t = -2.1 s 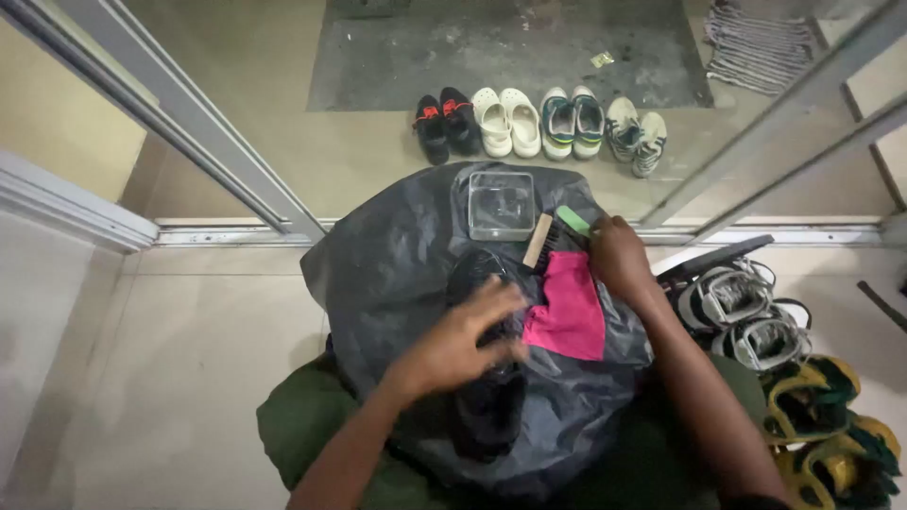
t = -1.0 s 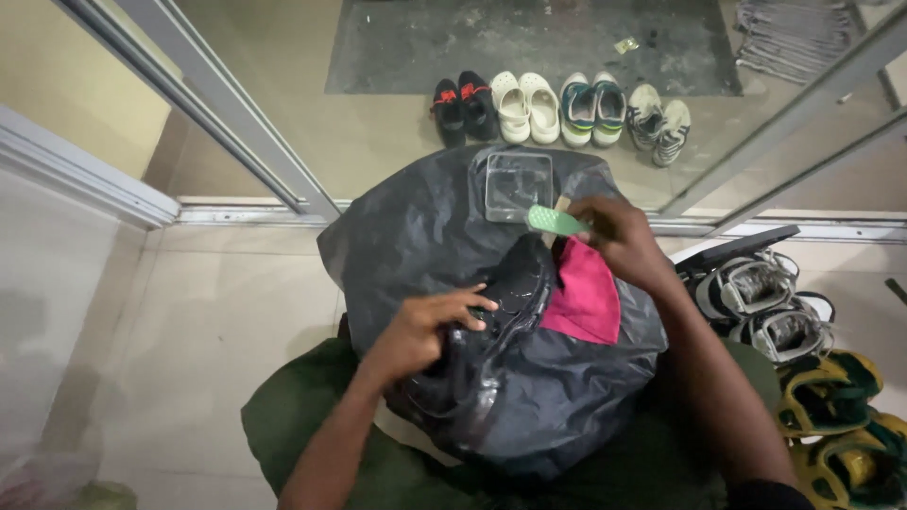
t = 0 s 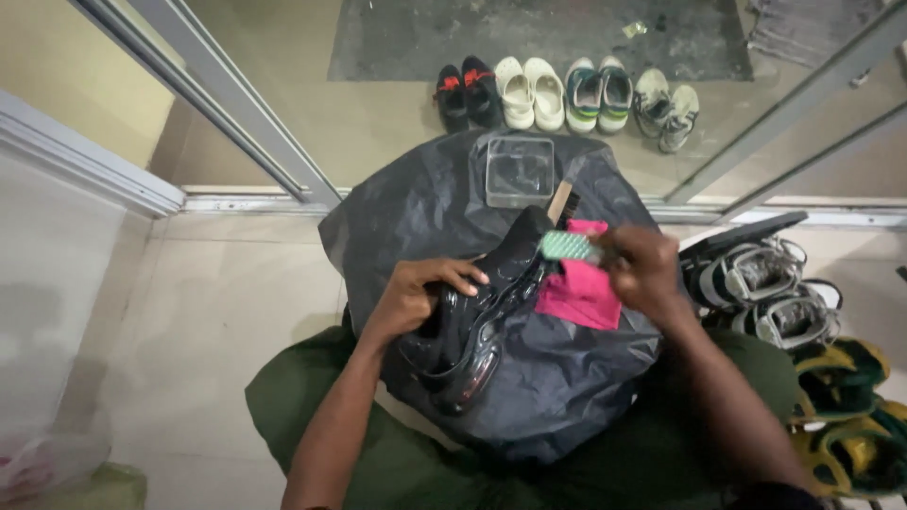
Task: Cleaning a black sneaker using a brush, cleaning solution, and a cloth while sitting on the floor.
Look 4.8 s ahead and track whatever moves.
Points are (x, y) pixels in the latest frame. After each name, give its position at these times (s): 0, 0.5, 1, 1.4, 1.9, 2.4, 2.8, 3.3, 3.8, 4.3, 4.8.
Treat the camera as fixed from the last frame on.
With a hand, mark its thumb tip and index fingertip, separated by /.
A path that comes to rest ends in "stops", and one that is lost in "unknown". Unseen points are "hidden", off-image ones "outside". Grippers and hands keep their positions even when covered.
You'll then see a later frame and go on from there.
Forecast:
green scrub brush: (578, 248) (529, 311) (576, 249) (548, 275) (522, 315) (519, 313) (508, 345) (506, 333) (508, 350) (498, 389) (509, 354)
left hand: (464, 298)/(474, 294) (458, 296)/(474, 294) (460, 291)/(474, 294) (463, 293)/(478, 288) (464, 299)/(472, 301) (437, 322)/(477, 299) (479, 291)/(484, 256) (478, 282)/(487, 254) (481, 288)/(490, 258) stops
right hand: (602, 251)/(596, 248) (535, 309)/(537, 304) (585, 258)/(588, 250) (573, 279)/(562, 276) (526, 317)/(527, 301) (527, 317)/(532, 311) (515, 343)/(519, 339) (529, 338)/(529, 335) (564, 373)/(526, 347) (552, 409)/(522, 384) (556, 381)/(533, 352)

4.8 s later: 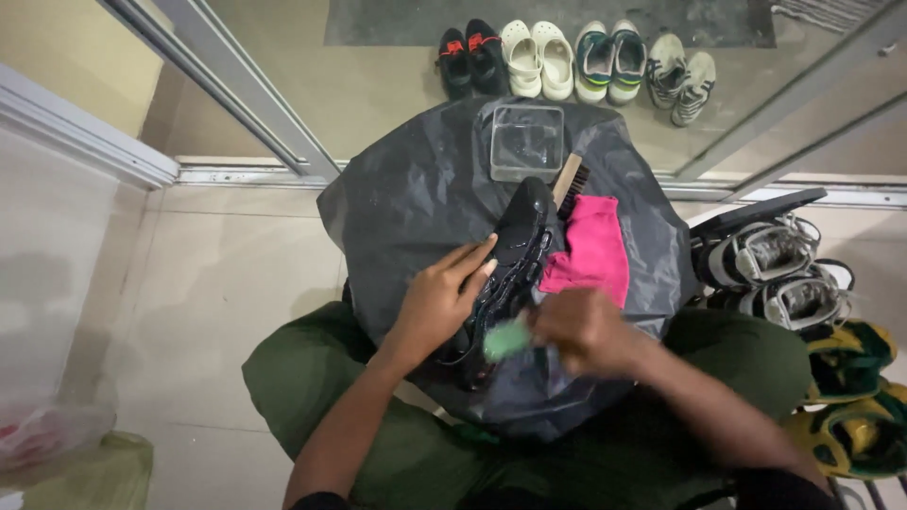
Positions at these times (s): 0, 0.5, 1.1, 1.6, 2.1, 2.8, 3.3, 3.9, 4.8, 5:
green scrub brush: (516, 336) (571, 246) (568, 237) (531, 296) (528, 292) (490, 356) (565, 241) (561, 246) (556, 127) (586, 155)
left hand: (490, 267)/(499, 236) (493, 273)/(502, 241) (491, 268)/(501, 239) (491, 270)/(501, 241) (485, 268)/(497, 239) (488, 269)/(498, 239) (486, 270)/(497, 242) (483, 268)/(497, 238) (490, 271)/(481, 228) (495, 280)/(481, 234)
right hand: (565, 364)/(541, 334) (603, 253)/(596, 260) (587, 242)/(591, 243) (554, 292)/(555, 302) (540, 291)/(546, 297) (523, 361)/(520, 355) (596, 245)/(585, 244) (576, 251)/(573, 239) (567, 135)/(573, 124) (587, 170)/(598, 168)

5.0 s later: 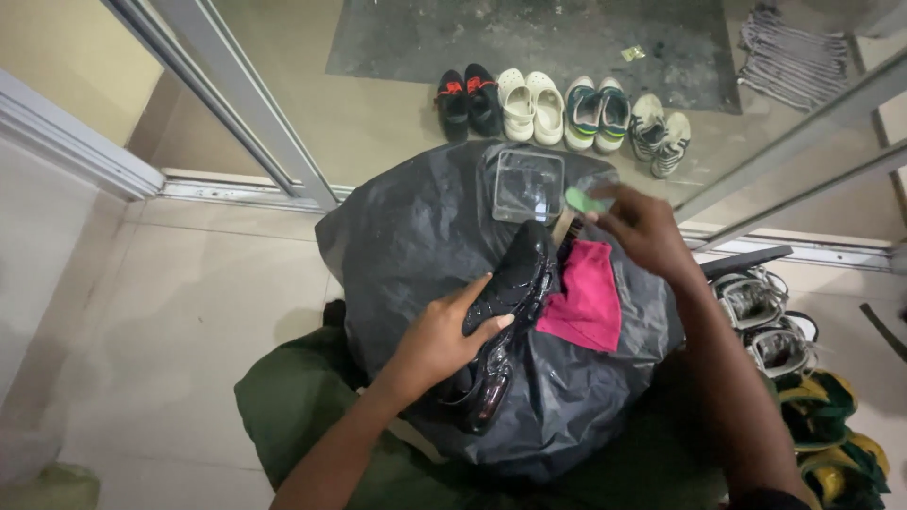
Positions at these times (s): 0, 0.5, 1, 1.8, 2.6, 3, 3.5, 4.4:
black sneaker: (499, 323) (503, 331) (503, 333) (505, 338) (476, 337) (475, 334) (467, 334) (467, 330)
green scrub brush: (590, 204) (599, 257) (600, 275) (586, 250) (570, 303) (583, 270) (576, 302) (570, 295)
left hand: (504, 323)/(490, 276) (509, 329)/(496, 280) (511, 333)/(497, 290) (512, 340)/(503, 297) (478, 340)/(483, 294) (474, 336)/(479, 296) stops
right hand: (590, 218)/(600, 217) (586, 276)/(610, 260) (596, 287)/(595, 264) (583, 264)/(583, 248) (563, 316)/(562, 299) (584, 280)/(583, 264) (574, 312)/(575, 294) (571, 304)/(571, 291)

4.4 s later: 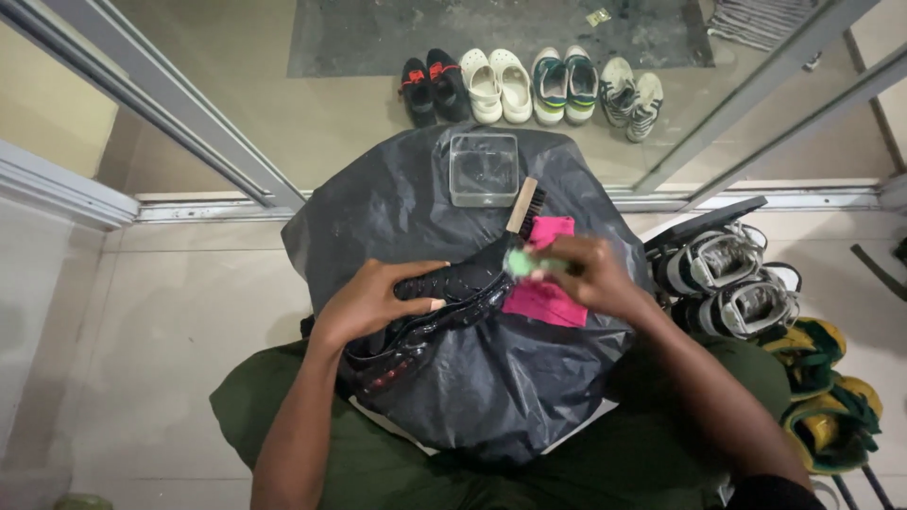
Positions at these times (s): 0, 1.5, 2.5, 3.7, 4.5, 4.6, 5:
black sneaker: (431, 309) (434, 310) (431, 309) (435, 311) (436, 315) (438, 319) (472, 322)
green scrub brush: (534, 265) (539, 247) (502, 303) (537, 236) (538, 233) (536, 236) (542, 243)
left hand: (435, 311)/(441, 270) (433, 311)/(439, 272) (433, 311)/(437, 271) (440, 308)/(443, 266) (438, 314)/(441, 273) (438, 317)/(441, 275) (444, 344)/(468, 305)
right hand: (536, 274)/(535, 261) (544, 255)/(542, 253) (512, 308)/(507, 299) (542, 245)/(538, 234) (544, 245)/(542, 234) (548, 248)/(539, 236) (552, 245)/(543, 245)

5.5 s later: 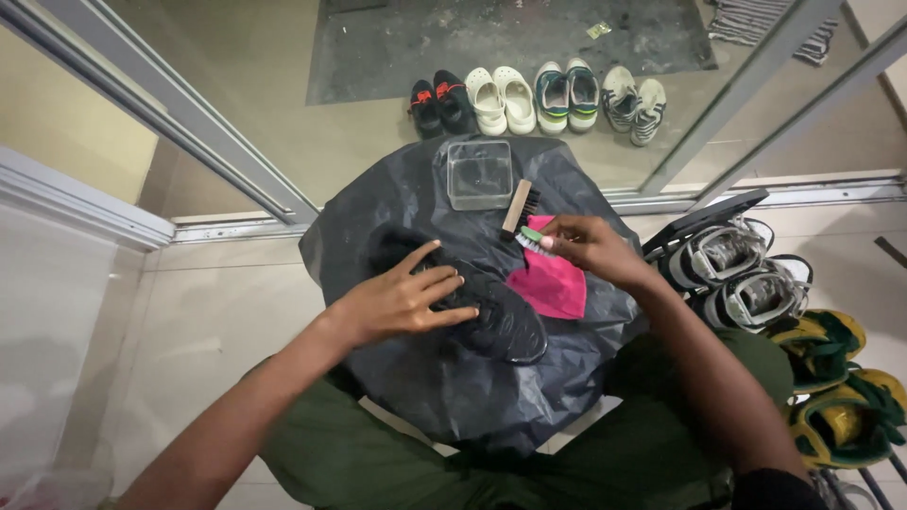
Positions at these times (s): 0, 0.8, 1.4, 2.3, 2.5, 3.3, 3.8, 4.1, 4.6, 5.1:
black sneaker: (458, 297) (446, 293) (435, 287) (442, 291) (442, 290) (442, 295) (446, 313) (447, 308) (448, 309) (452, 316)
green scrub brush: (537, 241) (479, 176) (549, 302) (528, 361) (514, 380) (510, 387) (512, 374) (510, 373) (491, 411) (498, 385)
left hand: (451, 315)/(475, 306) (410, 311)/(451, 295) (465, 288)/(469, 266) (476, 282)/(472, 268) (474, 283)/(471, 270) (432, 242)/(418, 251) (431, 258)/(422, 270) (426, 257)/(419, 270) (423, 258)/(421, 273) (424, 261)/(420, 283)
right hand: (546, 241)/(541, 241) (488, 174)/(496, 172) (551, 315)/(559, 290) (521, 372)/(528, 351) (508, 393)/(515, 375) (506, 399)/(506, 381) (512, 383)/(510, 361) (509, 386)/(507, 362) (494, 419)/(495, 405) (506, 400)/(504, 381)

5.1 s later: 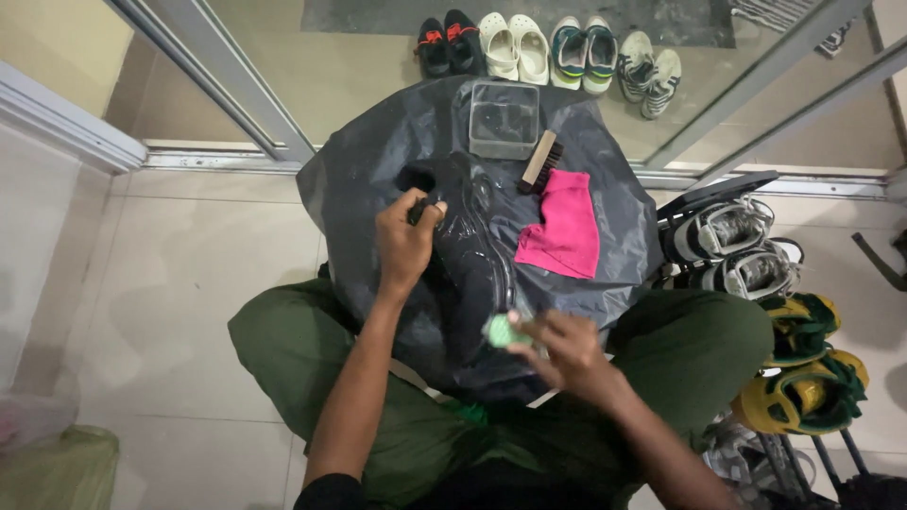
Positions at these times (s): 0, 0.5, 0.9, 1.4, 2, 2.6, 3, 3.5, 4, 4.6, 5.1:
green scrub brush: (509, 333) (523, 280) (511, 288) (502, 267) (498, 320) (496, 226) (509, 264) (493, 173) (496, 227) (514, 228) (506, 217)
left hand: (440, 200)/(434, 224) (449, 215)/(442, 224) (479, 207)/(440, 206) (461, 195)/(442, 214) (457, 194)/(443, 216) (458, 195)/(447, 215) (455, 193)/(445, 215) (456, 195)/(446, 220) (449, 194)/(444, 224) stops
right hand: (516, 347)/(515, 329) (520, 292)/(518, 272) (516, 302)/(512, 282) (511, 276)/(505, 265) (524, 326)/(515, 328) (511, 235)/(503, 222) (506, 271)/(508, 260) (498, 187)/(498, 173) (498, 238)/(496, 227) (522, 234)/(517, 225) (510, 227)/(509, 213)

